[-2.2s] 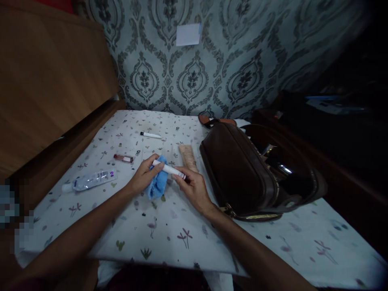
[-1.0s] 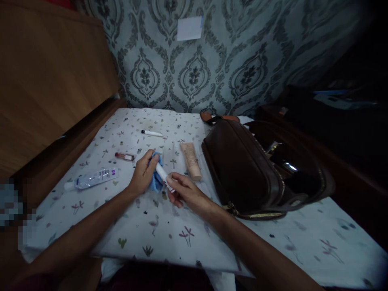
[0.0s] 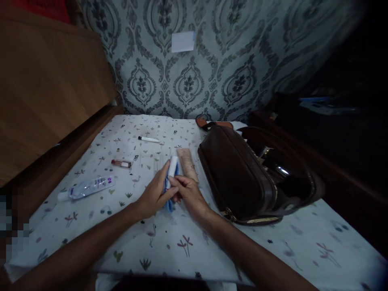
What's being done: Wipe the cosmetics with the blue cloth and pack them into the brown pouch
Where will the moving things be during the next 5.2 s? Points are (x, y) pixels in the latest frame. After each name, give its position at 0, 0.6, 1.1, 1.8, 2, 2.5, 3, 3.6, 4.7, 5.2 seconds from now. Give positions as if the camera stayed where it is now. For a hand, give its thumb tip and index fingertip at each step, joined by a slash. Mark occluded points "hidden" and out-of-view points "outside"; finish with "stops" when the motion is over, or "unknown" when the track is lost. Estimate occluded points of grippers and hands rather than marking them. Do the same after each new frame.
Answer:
blue cloth: (169, 194) (160, 194) (160, 184) (224, 177) (238, 181) (239, 186) (238, 192) (239, 194) (242, 185) (236, 186)
white tube with purple stripes: (172, 169) (179, 173) (170, 174) (259, 173) (314, 169) (323, 177) (343, 168) (315, 152) (267, 166) (267, 165)
left hand: (174, 184)/(170, 160) (167, 174)/(172, 173) (166, 158)/(166, 162) (239, 144)/(230, 148) (256, 155)/(249, 150) (249, 178)/(259, 171) (239, 182)/(254, 170) (234, 182)/(253, 171) (230, 183)/(257, 170) (220, 186)/(249, 171)
right hand: (168, 176)/(170, 188) (182, 168)/(182, 169) (172, 187)/(167, 171) (288, 199)/(279, 188) (337, 195)/(338, 186) (344, 190)/(343, 186) (365, 182)/(367, 180) (331, 166)/(328, 164) (269, 166)/(272, 173) (266, 165)/(267, 173)

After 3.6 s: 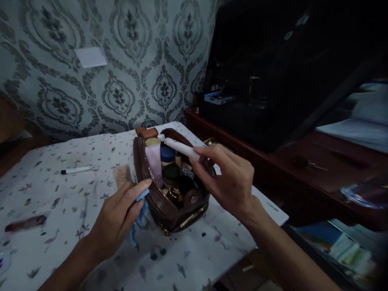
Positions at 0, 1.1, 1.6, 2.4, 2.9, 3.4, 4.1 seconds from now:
blue cloth: (139, 213) (142, 201) (141, 203) (143, 200) (143, 199) (147, 197) (148, 192)
white tube with purple stripes: (182, 149) (167, 169) (166, 168) (161, 179) (169, 168) (161, 166) hidden
left hand: (138, 200)/(150, 181) (138, 200)/(152, 179) (133, 206)/(149, 182) (136, 203)/(151, 178) (139, 202)/(152, 177) (141, 203)/(151, 180) (146, 197)/(156, 174)
right hand: (194, 158)/(192, 156) (168, 169)/(170, 175) (164, 169)/(167, 176) (164, 182)/(164, 188) (170, 165)/(171, 170) (166, 170)/(157, 167) (160, 175)/(159, 180)

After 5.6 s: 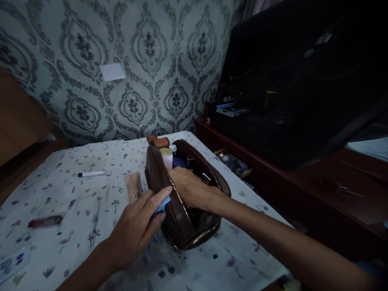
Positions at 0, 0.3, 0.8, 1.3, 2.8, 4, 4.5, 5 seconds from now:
blue cloth: (161, 205) (161, 206) (159, 208) (157, 217) (158, 217) (150, 217) (102, 208) (91, 182)
left hand: (160, 211)/(170, 187) (159, 211)/(170, 187) (159, 211)/(170, 188) (159, 212)/(171, 187) (157, 214)/(168, 188) (152, 215)/(152, 183) (103, 198)/(109, 188) (95, 179)/(92, 173)
right hand: (165, 189)/(165, 191) (162, 189)/(161, 187) (165, 186)/(162, 182) (168, 169)/(165, 158) (171, 163)/(171, 165) (172, 179)/(167, 162) (174, 174)/(167, 157) (118, 220)/(117, 214)

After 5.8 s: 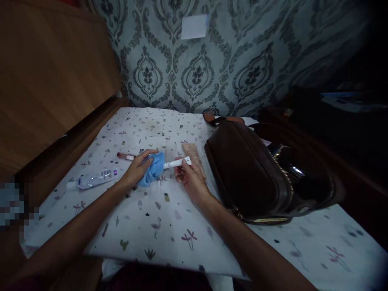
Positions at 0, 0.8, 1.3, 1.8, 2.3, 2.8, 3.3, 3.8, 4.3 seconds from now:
blue cloth: (153, 169) (157, 184) (157, 175) (153, 175) (147, 162) (154, 166) (148, 167) (154, 160) (144, 156)
white tube with black cap: (176, 163) (180, 161) (177, 159) (160, 172) (157, 169) (162, 171) (161, 166) (165, 171) (162, 169)
left hand: (155, 157)/(158, 154) (169, 176)/(158, 181) (160, 166)/(160, 165) (159, 163)/(162, 164) (149, 155)/(152, 149) (157, 162)/(161, 160) (152, 155)/(152, 154) (158, 163)/(161, 161) (152, 157)/(151, 164)
right hand: (181, 159)/(176, 161) (173, 165)/(171, 165) (169, 171)/(171, 160) (160, 185)/(158, 175) (160, 186)/(157, 173) (161, 182)/(162, 169) (164, 173)/(166, 176) (162, 177)/(167, 174) (169, 174)/(167, 171)

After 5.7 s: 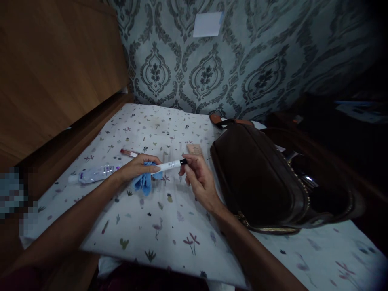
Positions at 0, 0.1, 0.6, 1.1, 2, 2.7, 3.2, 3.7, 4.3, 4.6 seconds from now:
blue cloth: (144, 182) (145, 182) (146, 183) (148, 186) hidden (266, 188) (256, 188) stops
white tube with black cap: (169, 166) (169, 166) (170, 169) (174, 168) (362, 211) outside outside outside (342, 173) (302, 168)
left hand: (162, 170)/(162, 170) (162, 170)/(162, 170) (163, 172)/(164, 171) (167, 174)/(163, 177) (254, 194)/(265, 192) (271, 192)/(304, 187) (253, 193)/(294, 187) (254, 196)/(296, 188) (251, 194)/(291, 188) (252, 196)/(288, 187)
right hand: (186, 166)/(182, 158) (185, 165)/(182, 157) (185, 163)/(186, 168) (188, 161)/(189, 164) outside outside outside outside (336, 173)/(339, 177) (293, 170)/(299, 173)

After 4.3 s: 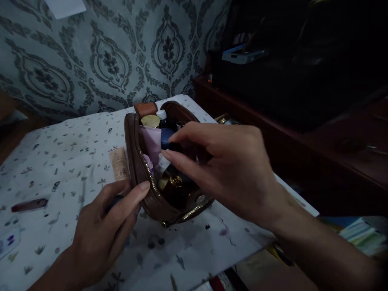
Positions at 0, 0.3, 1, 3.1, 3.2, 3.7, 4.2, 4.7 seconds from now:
blue cloth: (114, 203) (114, 203) (117, 203) (55, 221) (32, 215) (60, 217) (69, 232) (51, 229)
white tube with black cap: (170, 148) (159, 151) (155, 145) hidden hidden hidden hidden hidden
small dark red lip gloss: (30, 205) (30, 205) (30, 205) (30, 205) (41, 203) (97, 191) (105, 203) (102, 199)
left hand: (128, 204)/(145, 183) (129, 206)/(145, 183) (130, 206)/(146, 184) (50, 216)/(63, 202) (29, 211)/(35, 194) (60, 216)/(69, 199) (72, 225)/(83, 218) (56, 221)/(76, 218)
right hand: (164, 151)/(170, 153) (154, 157)/(158, 157) (159, 150)/(149, 141) (83, 289)/(58, 290) outside (49, 222)/(74, 209) (60, 222)/(86, 219) (70, 217)/(78, 206)

